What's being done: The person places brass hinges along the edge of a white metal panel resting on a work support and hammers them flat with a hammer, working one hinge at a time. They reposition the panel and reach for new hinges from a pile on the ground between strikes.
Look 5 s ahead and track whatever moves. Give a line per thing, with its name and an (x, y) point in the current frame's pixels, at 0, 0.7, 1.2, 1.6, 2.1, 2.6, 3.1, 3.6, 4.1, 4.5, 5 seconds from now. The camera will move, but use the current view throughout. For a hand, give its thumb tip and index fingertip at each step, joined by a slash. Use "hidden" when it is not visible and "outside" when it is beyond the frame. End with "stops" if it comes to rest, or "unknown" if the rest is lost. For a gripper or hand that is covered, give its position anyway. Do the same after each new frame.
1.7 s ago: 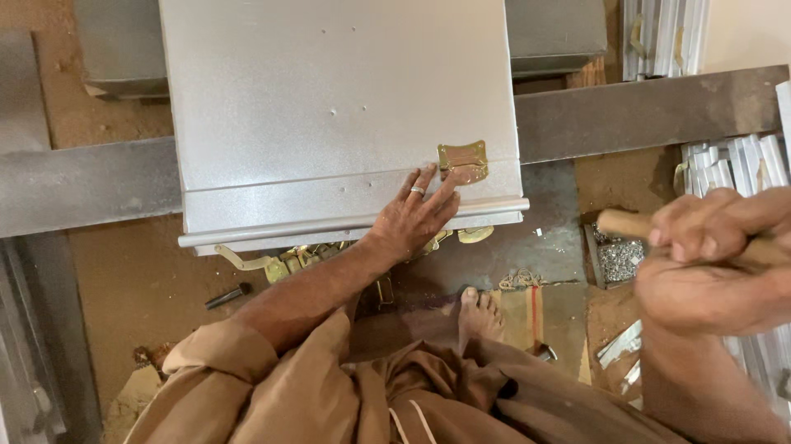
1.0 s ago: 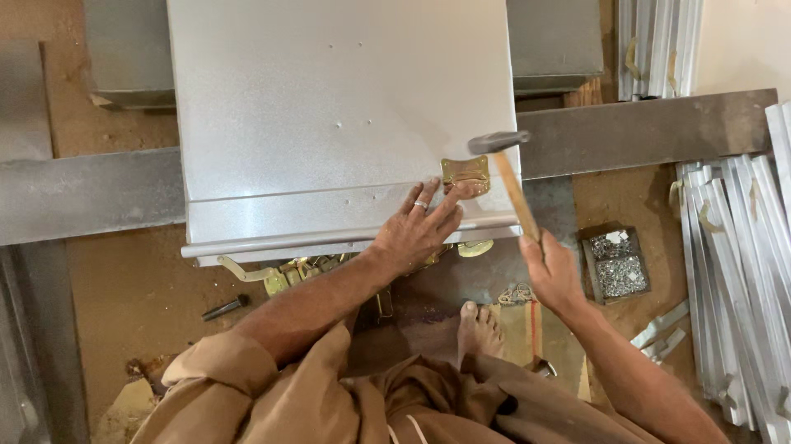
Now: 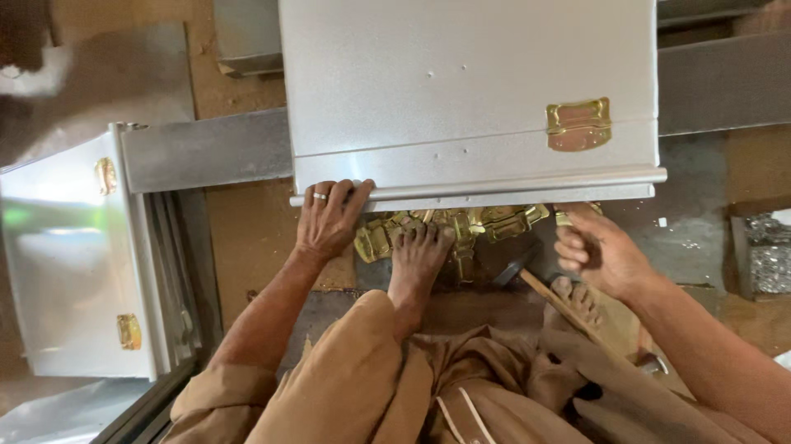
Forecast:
white metal panel: (470, 80) (588, 32) (566, 62) stops
brass hinge: hidden hidden hidden hidden (368, 267) (362, 113) (452, 111) stops
left hand: (352, 205)/(366, 181) (443, 156)/(454, 106) (379, 239)/(366, 205) (436, 249)/(439, 236) (433, 258)/(443, 241) (390, 131)/(352, 113) (456, 151)/(445, 83) (447, 145)/(447, 104) (448, 145)/(449, 107) (446, 142)/(450, 105) (440, 127)/(412, 65)
right hand: (576, 216)/(578, 228) (502, 107)/(501, 79) (592, 266)/(594, 259) outside outside outside outside outside (789, 253)/(775, 254) stops

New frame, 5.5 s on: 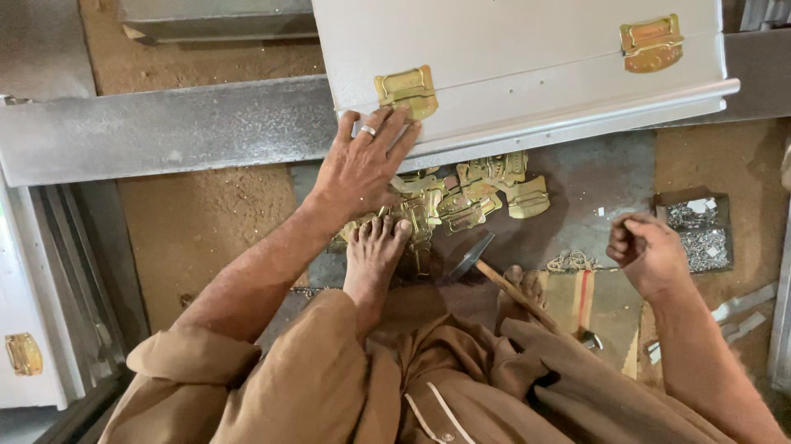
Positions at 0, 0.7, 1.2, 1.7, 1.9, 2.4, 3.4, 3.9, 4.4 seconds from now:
white metal panel: (519, 52) (535, 41) (440, 28) (452, 42) (457, 48) (420, 85) stops
wooden-handled hammer: (514, 294) (514, 294) (514, 294) (514, 294) (514, 294) (520, 274) (492, 135) (475, 138) (494, 121)
brass hinge: (407, 95) (413, 23) (388, 15) (388, 47) (388, 57) (396, 105) (404, 104) stops
left hand: (394, 198)/(410, 129) (344, 88)/(376, 42) (313, 80)/(348, 26) unknown
right hand: (628, 222)/(618, 221) (442, 135)/(444, 132) (356, 108)/(361, 99) (399, 128)/(410, 110) (467, 196)/(485, 191) (546, 295)/(564, 291) (505, 184)/(528, 191) (502, 185)/(525, 187) (508, 178)/(530, 182)

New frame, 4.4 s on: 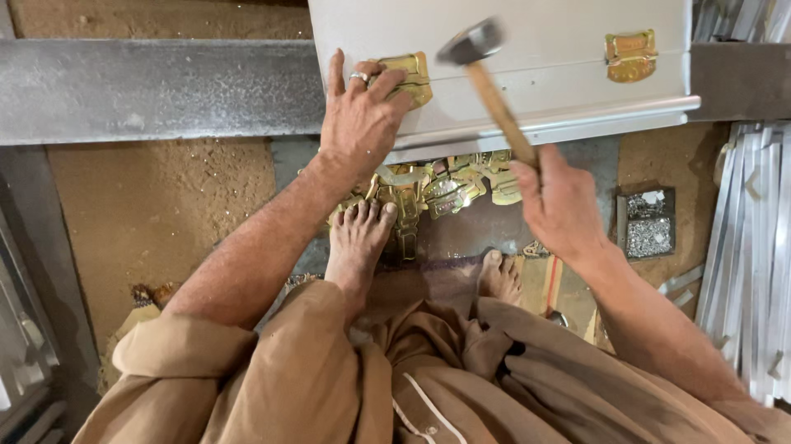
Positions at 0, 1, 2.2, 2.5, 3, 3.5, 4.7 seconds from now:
wooden-handled hammer: (499, 109) (478, 124) (533, 132) (492, 136) (586, 54) (609, 71) (471, 143)
left hand: (388, 111)/(407, 106) (389, 113)/(410, 106) (429, 163)/(403, 101) (427, 157)/(406, 100) (428, 155)/(409, 96) (428, 158)/(410, 98) (383, 114)/(380, 86)
right hand: (511, 164)/(528, 169) (501, 167)/(523, 175) (545, 155)/(547, 204) (498, 174)/(508, 190) (571, 142)/(556, 160) (582, 169)/(571, 188) (484, 181)/(496, 184)

